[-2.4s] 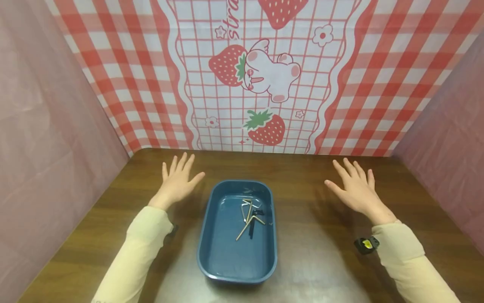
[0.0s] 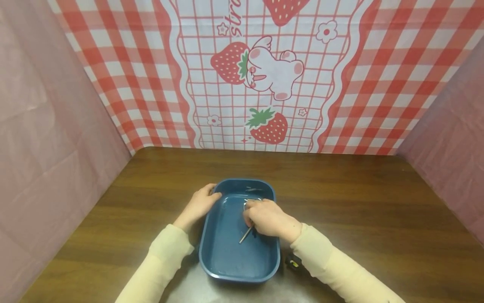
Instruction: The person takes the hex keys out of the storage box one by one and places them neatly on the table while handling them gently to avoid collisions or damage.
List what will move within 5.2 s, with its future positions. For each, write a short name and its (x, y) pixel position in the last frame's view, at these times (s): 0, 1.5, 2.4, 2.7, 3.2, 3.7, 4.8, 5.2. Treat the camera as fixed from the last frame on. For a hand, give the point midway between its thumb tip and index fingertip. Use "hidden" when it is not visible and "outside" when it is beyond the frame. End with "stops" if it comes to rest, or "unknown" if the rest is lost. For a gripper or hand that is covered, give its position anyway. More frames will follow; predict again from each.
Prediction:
long silver hex key: (247, 231) (245, 222) (255, 204) (262, 200) (266, 197) (273, 195) (289, 187) (292, 192)
right hand: (258, 223) (254, 211) (264, 196) (268, 193) (271, 191) (277, 188) (293, 196) (297, 198)

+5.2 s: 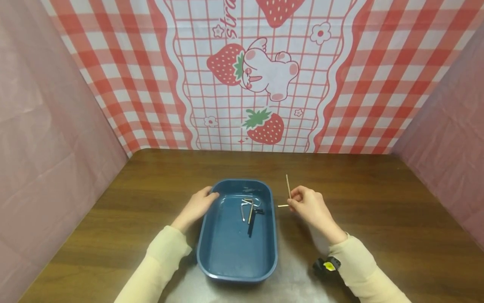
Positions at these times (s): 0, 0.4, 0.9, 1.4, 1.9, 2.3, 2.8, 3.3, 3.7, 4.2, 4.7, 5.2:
long silver hex key: (289, 191) (289, 198) (287, 205) (286, 209) stops
right hand: (293, 198) (294, 200) (293, 202) (294, 204) (291, 207) (290, 207) (289, 207) (289, 207) (288, 207) (293, 208) (287, 196) (269, 191)

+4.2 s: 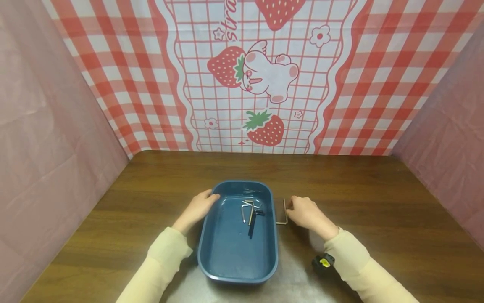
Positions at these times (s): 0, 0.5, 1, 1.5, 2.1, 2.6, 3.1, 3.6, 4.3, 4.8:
black hex key: (252, 224) (252, 224) (252, 224) (252, 224) (252, 224) (252, 224) (251, 230) (247, 230) (246, 231) (245, 234)
black hex key: (252, 231) (252, 231) (252, 231) (252, 231) (252, 231) (252, 231) (252, 231) (246, 234) (244, 235) (243, 240)
right hand: (293, 209) (287, 197) (269, 193) (257, 200) (254, 212) (254, 211) (255, 209) (255, 212) (258, 217) (259, 221)

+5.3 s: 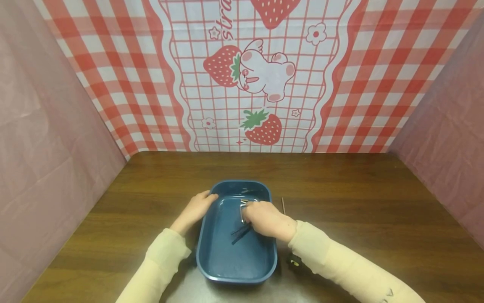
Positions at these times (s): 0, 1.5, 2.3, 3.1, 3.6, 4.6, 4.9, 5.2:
black hex key: (242, 230) (256, 191) (275, 188) (288, 187) (291, 187) (293, 196) (294, 197) (296, 200)
right hand: (257, 218) (263, 195) (277, 193) (288, 191) (291, 190) (296, 196) stops

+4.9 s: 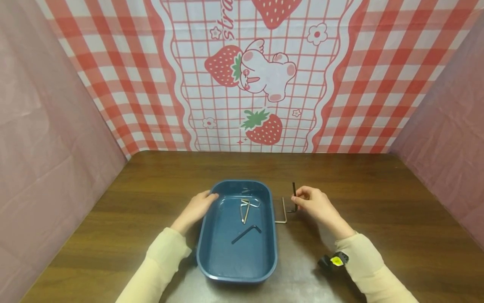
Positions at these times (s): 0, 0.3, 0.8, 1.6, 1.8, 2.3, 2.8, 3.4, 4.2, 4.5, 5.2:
black hex key: (295, 197) (296, 199) (298, 204) (297, 208) (297, 208) (296, 208) (295, 208) (295, 208) (295, 209) (295, 208) (296, 212)
right hand: (297, 197) (298, 198) (300, 202) (300, 205) (300, 206) (300, 206) (300, 206) (300, 206) (300, 205) (299, 205) (301, 196)

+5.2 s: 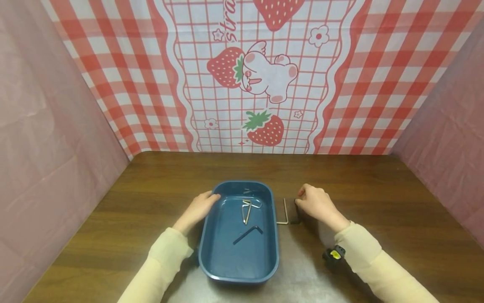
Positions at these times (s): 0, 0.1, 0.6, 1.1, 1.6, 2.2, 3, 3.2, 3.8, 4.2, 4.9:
right hand: (302, 197) (301, 195) (287, 190) (269, 194) (253, 208) (248, 223) (252, 230) stops

